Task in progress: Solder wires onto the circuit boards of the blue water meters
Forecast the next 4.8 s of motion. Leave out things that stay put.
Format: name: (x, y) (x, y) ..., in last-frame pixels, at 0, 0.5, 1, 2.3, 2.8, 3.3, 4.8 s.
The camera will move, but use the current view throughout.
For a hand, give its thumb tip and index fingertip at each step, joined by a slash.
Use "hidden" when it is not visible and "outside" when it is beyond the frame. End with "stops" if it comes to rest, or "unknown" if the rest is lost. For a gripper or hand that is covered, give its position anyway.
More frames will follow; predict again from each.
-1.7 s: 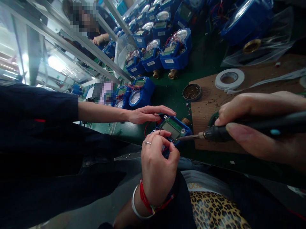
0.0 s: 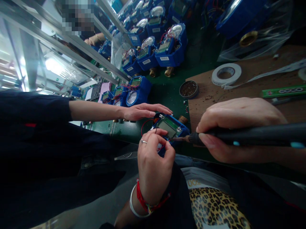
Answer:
black soldering iron: (249, 137) (249, 137) (248, 133) (250, 138) (250, 134) (250, 131) (251, 126)
right hand: (200, 131)/(206, 139) (199, 133)/(205, 140) (206, 129)/(216, 137) (201, 132)/(207, 140) unknown

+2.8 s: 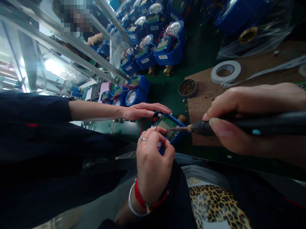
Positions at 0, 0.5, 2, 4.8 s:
black soldering iron: (255, 130) (256, 126) (258, 120) (261, 106)
left hand: (164, 141)/(167, 146) (163, 141)/(167, 145) (163, 140)/(164, 144) (156, 150)/(156, 153)

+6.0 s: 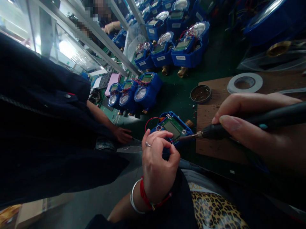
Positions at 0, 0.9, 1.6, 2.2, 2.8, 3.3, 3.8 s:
black soldering iron: (253, 122) (247, 120) (249, 120) (249, 121) (255, 118) (251, 120) (249, 123)
right hand: (219, 118)/(227, 130) (214, 120)/(226, 134) (213, 121)/(219, 134) (213, 122)/(219, 134) (217, 116)/(225, 131) (213, 120)/(226, 133) (211, 121)/(219, 133)

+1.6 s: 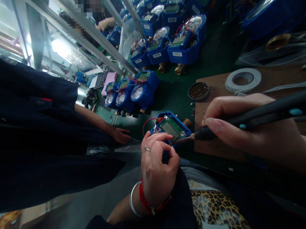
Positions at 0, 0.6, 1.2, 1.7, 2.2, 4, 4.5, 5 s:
black soldering iron: (244, 121) (244, 121) (250, 119) (246, 121) (244, 124) hidden hidden hidden
left hand: (168, 148)/(172, 153) (168, 148)/(173, 152) (168, 148)/(172, 152) (168, 147)/(172, 151) (169, 147)/(172, 151) (169, 148)/(170, 153) (153, 153)/(134, 138) (143, 150)/(131, 135)
right hand: (207, 122)/(214, 135) (207, 123)/(214, 135) (211, 117)/(220, 132) (208, 121)/(220, 134) (206, 122)/(214, 134) unknown

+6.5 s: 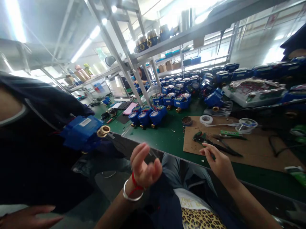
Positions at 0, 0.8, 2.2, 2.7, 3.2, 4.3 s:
blue water meter with loose display board: (214, 99) (214, 99) (214, 99) (214, 99) (213, 98) (187, 115)
left hand: (156, 159)/(153, 168) (175, 129)/(175, 128) unknown
right hand: (206, 152)/(203, 145) (202, 152)/(199, 149) (289, 135)/(284, 136) (208, 98)/(216, 95) (205, 86)/(207, 87) (189, 111)/(187, 110)

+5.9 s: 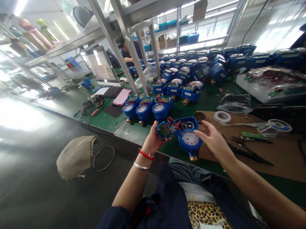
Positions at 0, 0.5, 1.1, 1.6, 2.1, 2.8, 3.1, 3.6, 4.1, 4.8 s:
green display circuit board in blue holder: (164, 130) (166, 131) (168, 123) (170, 121) (172, 117) (170, 117) (170, 118) (169, 118) (169, 127) (169, 127)
red and black wire with white connector: (160, 153) (159, 152) (158, 137) (159, 130) (157, 136) (174, 142) (172, 142) (173, 144) (173, 146) (199, 148)
left hand: (156, 123)/(166, 124) (158, 122)/(167, 123) (162, 130)/(161, 128) (158, 130)/(160, 128) (157, 136)/(159, 133) (173, 144)/(175, 141) (172, 145)/(173, 140) (173, 148)/(174, 142) (172, 149)/(173, 144) (180, 155)/(180, 149)
right hand: (195, 132)/(201, 121) (166, 126)/(161, 115) (170, 118)/(169, 116) (175, 115)/(173, 115) (176, 113)/(177, 112) (178, 116)/(176, 112) (178, 116)/(176, 113) (174, 116)/(173, 113) (177, 115)/(175, 115) unknown

